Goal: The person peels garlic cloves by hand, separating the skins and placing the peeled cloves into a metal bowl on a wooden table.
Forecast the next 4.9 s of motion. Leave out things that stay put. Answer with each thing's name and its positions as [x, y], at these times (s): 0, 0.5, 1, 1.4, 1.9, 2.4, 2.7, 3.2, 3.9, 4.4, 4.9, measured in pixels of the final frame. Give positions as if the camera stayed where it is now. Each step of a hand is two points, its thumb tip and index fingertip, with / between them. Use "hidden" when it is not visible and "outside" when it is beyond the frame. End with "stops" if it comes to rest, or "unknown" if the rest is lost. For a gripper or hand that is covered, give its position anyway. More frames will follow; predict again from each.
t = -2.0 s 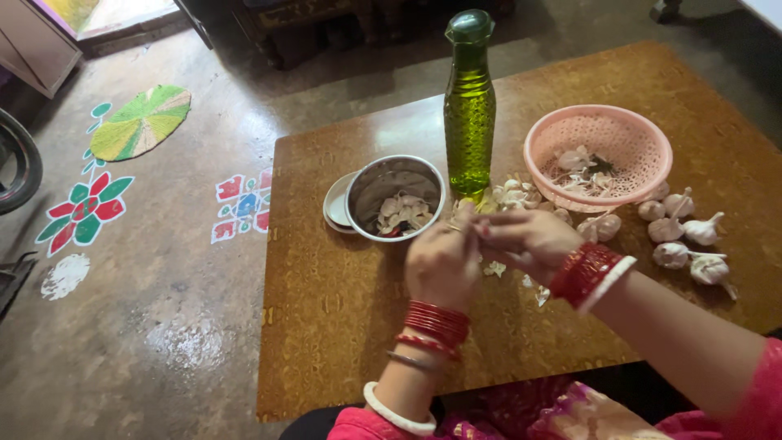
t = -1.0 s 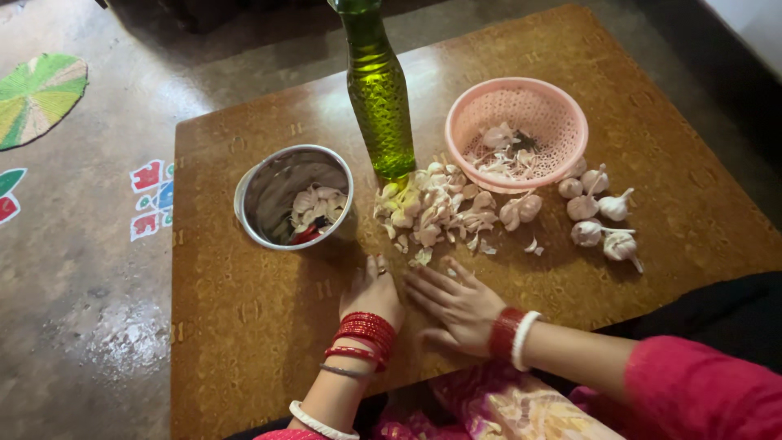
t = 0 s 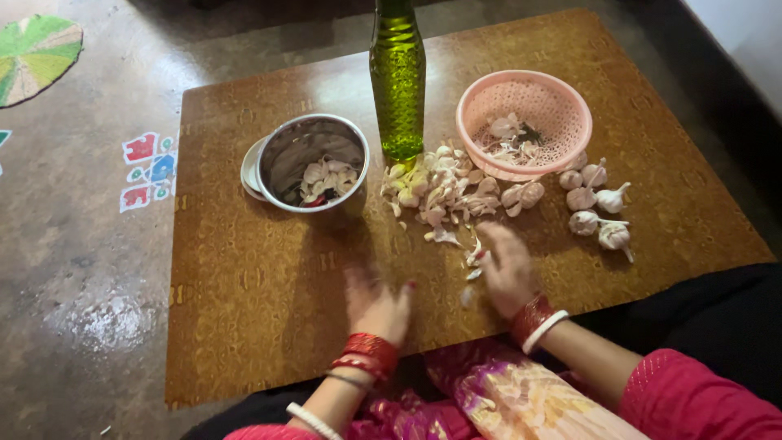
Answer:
clump of garlic skins: [473, 259] [473, 259] [473, 259] [473, 259] [464, 248] [456, 238] [459, 241] [458, 242] [528, 112] hidden hidden
left hand: [406, 282]/[358, 256] [462, 304]/[422, 251] [482, 278]/[430, 223] [490, 273]/[441, 223] [443, 261]/[415, 216] [431, 253]/[400, 213] [462, 262]/[462, 228] [455, 256]/[455, 237] [459, 257]/[456, 241] [450, 250]/[441, 251] [444, 258]/[441, 244]
right hand: [479, 260]/[476, 229] [484, 238]/[480, 215] [484, 219]/[485, 216] [418, 148]/[406, 146] [461, 252]/[439, 226] [484, 264]/[464, 253] [485, 254]/[474, 244] [478, 252]/[464, 241] [542, 114]/[534, 109] [540, 114]/[537, 108] [488, 220]/[466, 209]

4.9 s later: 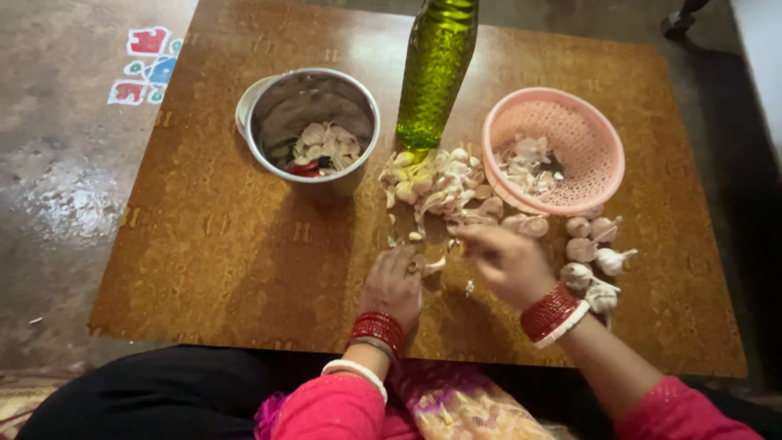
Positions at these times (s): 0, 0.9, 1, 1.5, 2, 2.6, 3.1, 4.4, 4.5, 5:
left hand: [417, 277]/[418, 261] [422, 274]/[421, 255] [421, 273]/[419, 257] [425, 276]/[424, 259] [423, 273]/[423, 259] [428, 273]/[422, 261] [423, 268]/[423, 258] [430, 275]/[418, 251] [426, 274]/[418, 250] [414, 275]/[416, 240]
right hand: [475, 255]/[456, 235] [438, 270]/[434, 266] [439, 270]/[435, 267] [441, 266]/[433, 261] [441, 265]/[437, 259] [439, 260]/[438, 257] [439, 256]/[436, 251] [449, 236]/[447, 220] [452, 245]/[454, 227] [429, 262]/[429, 234]

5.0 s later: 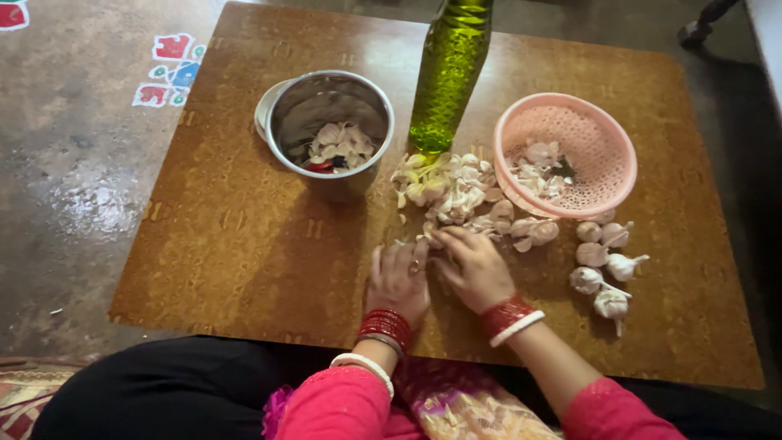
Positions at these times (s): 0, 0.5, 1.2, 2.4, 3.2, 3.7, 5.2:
left hand: [422, 273]/[425, 238] [429, 273]/[430, 256] [431, 277]/[431, 260] [428, 277]/[429, 264] [429, 277]/[433, 255] [416, 272]/[416, 239] [421, 266]/[421, 253]
right hand: [437, 260]/[439, 233] [454, 265]/[450, 255] [458, 261]/[447, 254] [496, 211]/[487, 199] [462, 256]/[457, 246] [549, 175]/[575, 157] [488, 240]/[492, 227]

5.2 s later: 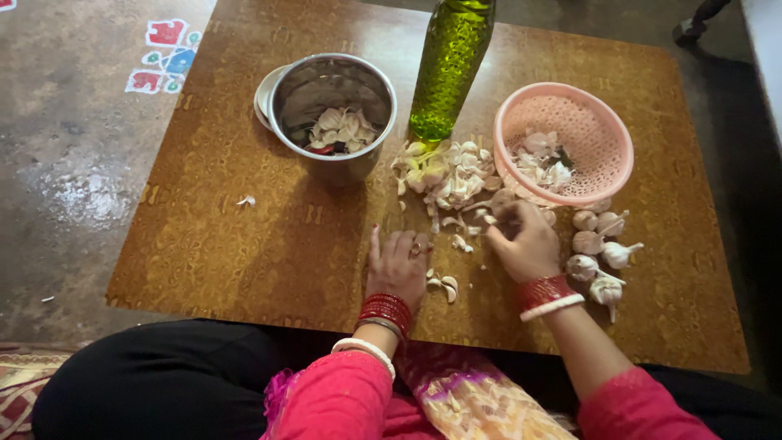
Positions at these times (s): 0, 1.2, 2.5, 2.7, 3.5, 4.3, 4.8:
broken garlic bulb with papery skin: hidden hidden hidden hidden hidden [424, 215] [447, 227]
left hand: [424, 251]/[423, 239] [456, 303]/[452, 276] [391, 145]/[391, 125] [416, 271]/[400, 272] [430, 287]/[425, 282] [348, 182]/[345, 152] [437, 243]/[419, 208]
right hand: [490, 225]/[494, 213] [459, 302]/[459, 282] [466, 227]/[468, 226] [457, 243]/[459, 237] [454, 266]/[461, 259] [445, 229]/[430, 206] [468, 239]/[466, 214]

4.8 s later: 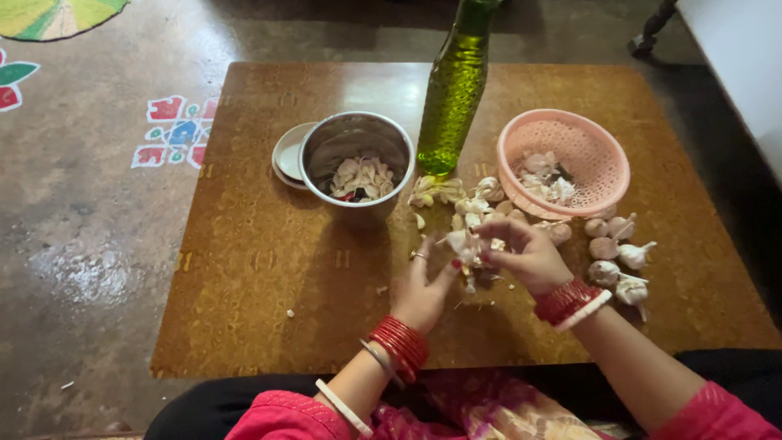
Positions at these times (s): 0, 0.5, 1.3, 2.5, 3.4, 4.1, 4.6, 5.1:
broken garlic bulb with papery skin: [464, 246] [449, 255] [439, 258] [438, 266] [465, 260] [436, 266] [438, 265] [441, 261]
left hand: [459, 261]/[435, 232] [442, 269]/[434, 238] [420, 258]/[421, 244] [433, 262]/[436, 255] [455, 256]/[459, 243] [426, 260]/[433, 250] [427, 260]/[435, 255] [436, 269]/[434, 257]
right hand: [485, 254]/[479, 231] [479, 260]/[476, 247] [463, 273]/[460, 261] [457, 248]/[451, 239] [491, 241]/[491, 228] [462, 265]/[458, 254] [463, 260]/[459, 248] [460, 255]/[453, 246]

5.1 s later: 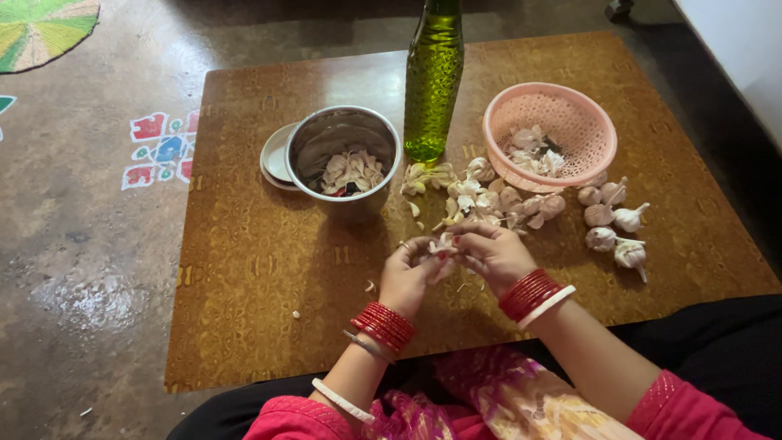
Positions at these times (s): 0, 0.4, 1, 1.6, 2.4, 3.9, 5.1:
broken garlic bulb with papery skin: [442, 247] [436, 253] [422, 260] [427, 249] [441, 248] [427, 249] [424, 265]
large garlic clove: hidden hidden [463, 192] [359, 188] stops
left hand: [438, 255]/[436, 244] [432, 255]/[431, 247] [415, 250]/[420, 242] [405, 245]/[421, 237] [443, 254]/[442, 238] [423, 254]/[421, 246] [414, 242]/[428, 237]
right hand: [461, 239]/[453, 231] [451, 244]/[443, 235] [472, 162]/[459, 175] [436, 213]/[427, 205] [461, 227]/[457, 225] [431, 238]/[425, 233] [420, 144]/[407, 126]

